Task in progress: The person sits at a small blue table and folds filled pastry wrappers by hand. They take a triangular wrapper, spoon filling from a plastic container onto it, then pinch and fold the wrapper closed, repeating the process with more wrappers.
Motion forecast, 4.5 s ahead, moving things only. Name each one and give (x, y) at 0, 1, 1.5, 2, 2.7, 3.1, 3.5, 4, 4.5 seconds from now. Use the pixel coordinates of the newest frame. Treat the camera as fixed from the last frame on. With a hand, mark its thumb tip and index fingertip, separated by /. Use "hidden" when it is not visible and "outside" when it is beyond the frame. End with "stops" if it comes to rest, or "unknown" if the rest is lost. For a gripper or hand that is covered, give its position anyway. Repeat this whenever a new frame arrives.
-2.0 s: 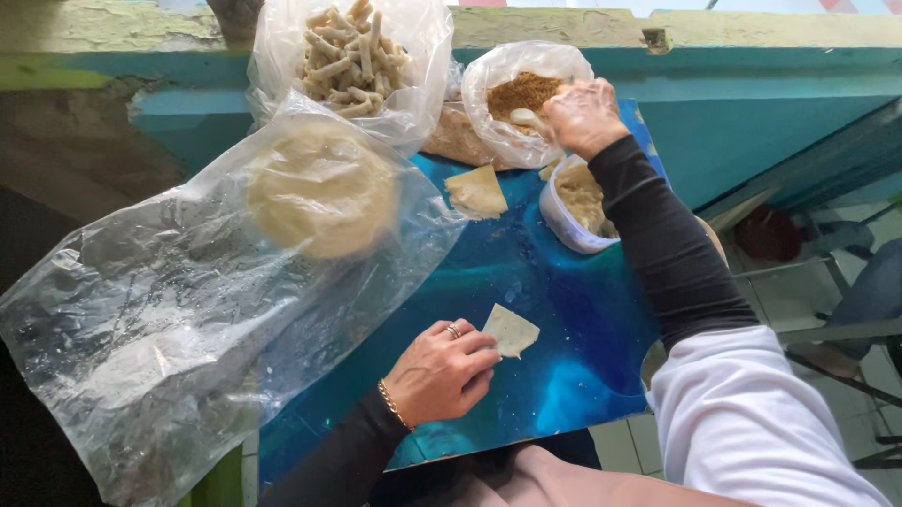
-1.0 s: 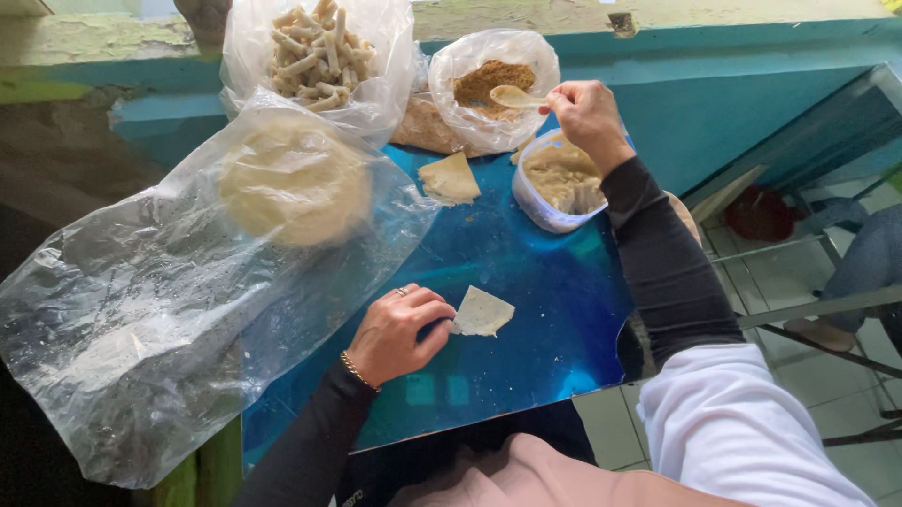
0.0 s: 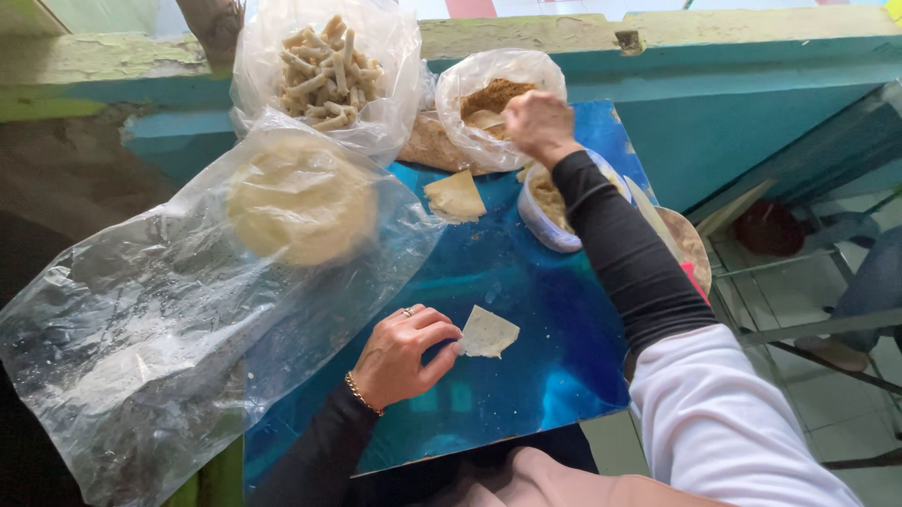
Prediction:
small plastic spoon: (490, 123) (520, 209) (507, 326) (509, 328) (521, 300) (517, 116) (506, 132) stops
left hand: (456, 351)/(455, 344) (449, 340)/(457, 309) (476, 383)/(494, 341) (478, 382)/(495, 342) (466, 365)/(474, 337) (461, 355)/(456, 347) (465, 357)/(455, 351) (483, 362)/(475, 347) (478, 347)/(478, 343)
right hand: (509, 105)/(513, 113) (566, 207)/(557, 218) (539, 320)/(539, 316) (541, 323)/(540, 314) (559, 293)/(556, 287) (529, 111)/(534, 110) (516, 332)/(524, 322) (501, 356)/(506, 335) (490, 346)/(495, 338)

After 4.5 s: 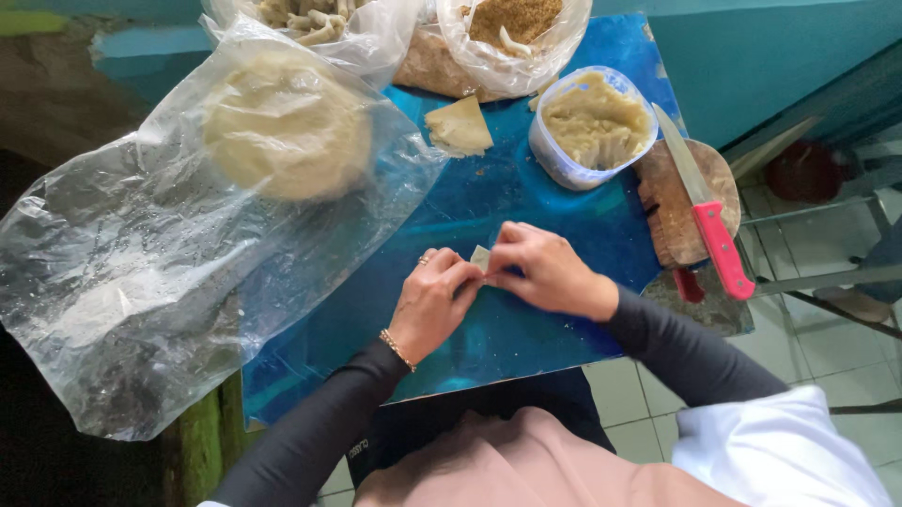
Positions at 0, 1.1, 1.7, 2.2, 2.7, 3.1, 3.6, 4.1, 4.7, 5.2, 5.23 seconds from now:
triangular pastry wrapper: (481, 261) (479, 254) (479, 248) (485, 245) (452, 172) hidden hidden hidden hidden hidden hidden
triangular pastry wrapper: hidden hidden hidden hidden hidden hidden (455, 127) (471, 139) (480, 260) stops
left hand: (477, 282)/(476, 277) (470, 255)/(465, 253) (477, 247)/(463, 241) (483, 246)/(476, 237) (450, 203)/(462, 221) (443, 208)/(456, 230) (453, 182)/(452, 168) (429, 159)/(437, 147) (453, 286)/(460, 275) (450, 293)/(453, 283) (450, 292)/(454, 283)
right hand: (489, 281)/(495, 272) (491, 273)/(488, 264) (488, 258)/(494, 251) (495, 251)/(493, 241) (473, 171)/(472, 169) (400, 36)/(410, 19) (463, 99)/(467, 97) (470, 126)/(475, 130) (504, 301)/(480, 275) (604, 193)/(614, 165) (600, 193)/(609, 167)

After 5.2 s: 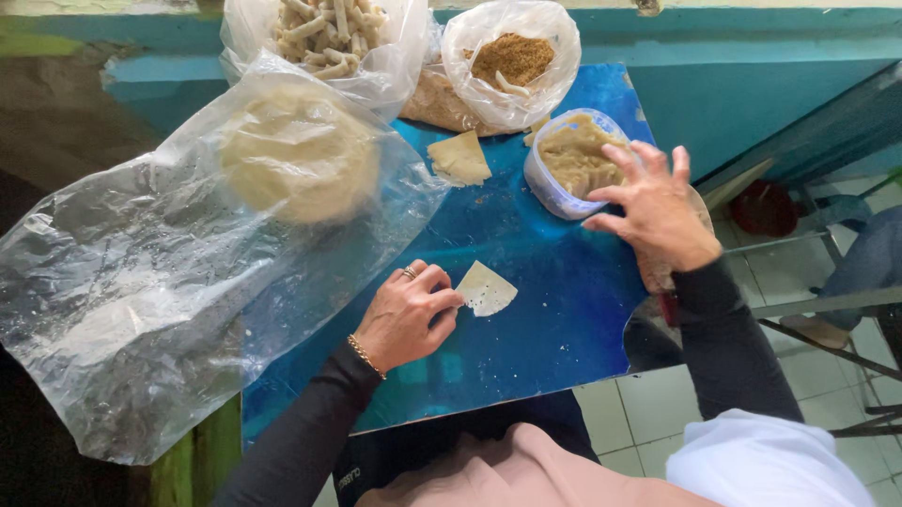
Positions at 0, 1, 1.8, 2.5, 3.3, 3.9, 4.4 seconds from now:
right hand: (590, 224)/(598, 201) (520, 263)/(484, 249) (555, 119)/(546, 106) (510, 66)/(509, 70) (536, 59)/(539, 60) (519, 15)/(528, 27) (501, 77)/(519, 76)

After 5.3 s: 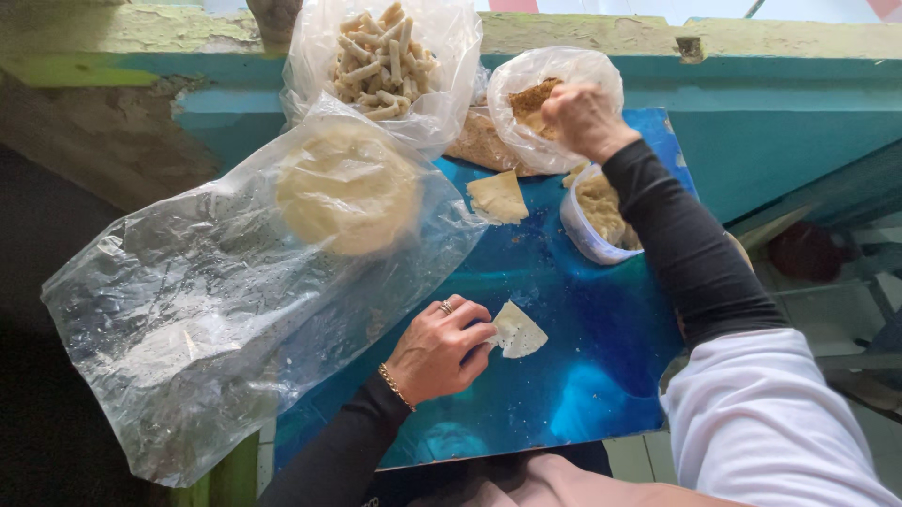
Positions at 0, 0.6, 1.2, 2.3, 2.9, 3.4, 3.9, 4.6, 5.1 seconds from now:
small plastic spoon: (543, 124) (570, 132) (527, 330) (578, 88) (549, 125) stops
triangular pastry wrapper: (517, 331) (518, 334) (519, 337) (515, 333) (520, 333) (511, 329) (510, 319) (512, 311) (513, 309)
left hand: (485, 348)/(489, 336) (480, 328)/(487, 315) (486, 339)/(483, 332) (490, 347)/(485, 325) (504, 349)/(501, 327) (503, 350)/(502, 345) (502, 323)/(495, 313) (499, 313)/(495, 313) (504, 310)/(499, 311)
right hand: (565, 105)/(566, 121) (601, 147)/(592, 142) (576, 347)/(552, 332) (594, 95)/(597, 91) (538, 344)/(550, 336) (519, 362)/(521, 343) (518, 335)/(516, 328) (518, 336)/(521, 328) (519, 331)/(519, 321)

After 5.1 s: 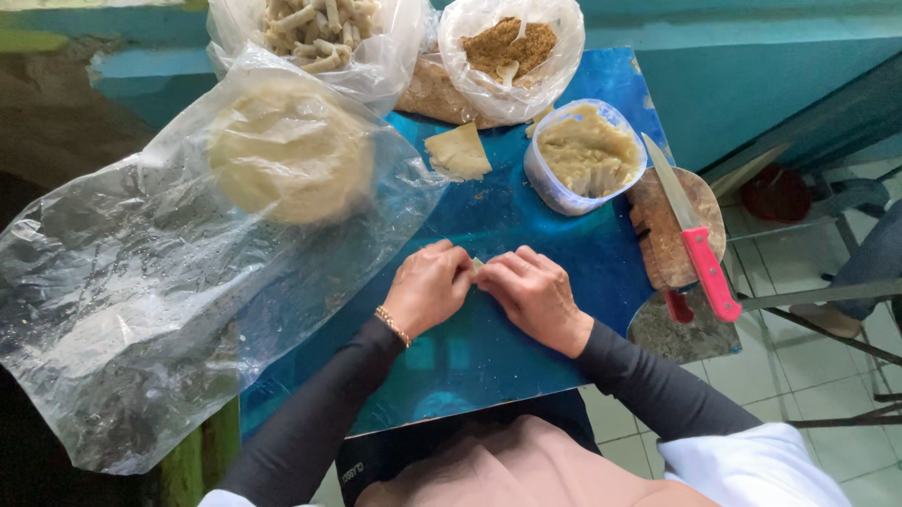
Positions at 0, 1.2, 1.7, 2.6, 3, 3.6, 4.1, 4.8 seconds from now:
triangular pastry wrapper: (476, 268) (444, 212) hidden hidden hidden hidden hidden hidden
torn pastry wrapper: hidden hidden hidden (476, 128) (501, 219) (487, 282) (489, 298) (480, 297)
left hand: (469, 270)/(465, 271) (429, 208)/(442, 217) (417, 207)/(437, 219) (456, 179)/(456, 160) (496, 239)/(490, 205) (470, 298)/(472, 295) (467, 301)/(476, 277) (445, 294)/(455, 276)
right hand: (483, 290)/(483, 279) (442, 231)/(436, 208) (429, 152)/(434, 137) (494, 103)/(492, 112) (502, 189)/(505, 212) (532, 290)/(508, 285) (584, 211)/(586, 174) (518, 123)/(535, 72)

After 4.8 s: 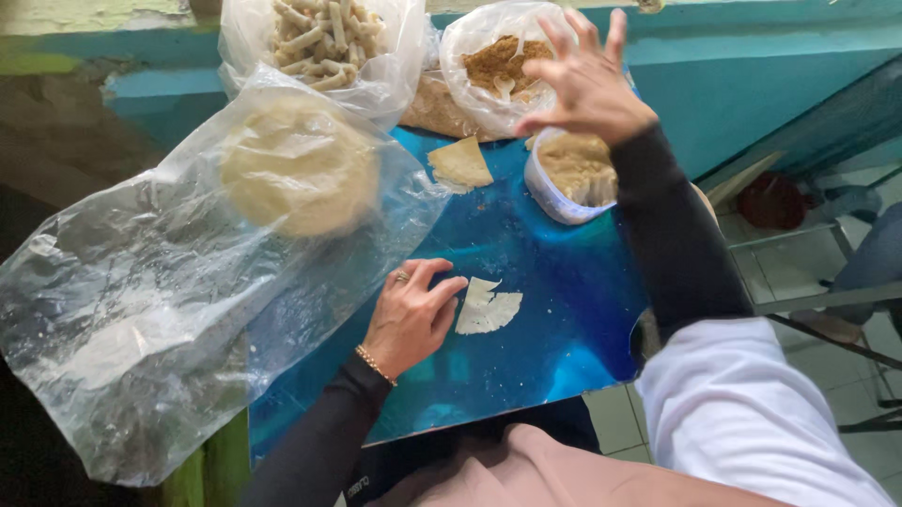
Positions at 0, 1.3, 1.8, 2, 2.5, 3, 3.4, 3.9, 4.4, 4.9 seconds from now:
left hand: (452, 305)/(462, 286) (459, 308)/(465, 291) (459, 308)/(466, 294) (459, 312)/(466, 298) (458, 311)/(464, 297) (458, 312)/(465, 298) (455, 316)/(469, 299) (461, 306)/(470, 296) (477, 314)/(492, 294) (465, 302)/(478, 289)
right hand: (520, 138)/(535, 89) (572, 221)/(585, 200) (577, 223)/(591, 212) (580, 227)/(598, 208) (583, 232)/(596, 212) (573, 231)/(580, 210) (510, 288)/(472, 276) (526, 291)/(500, 285) (525, 309)/(502, 297) (524, 297)/(490, 285)

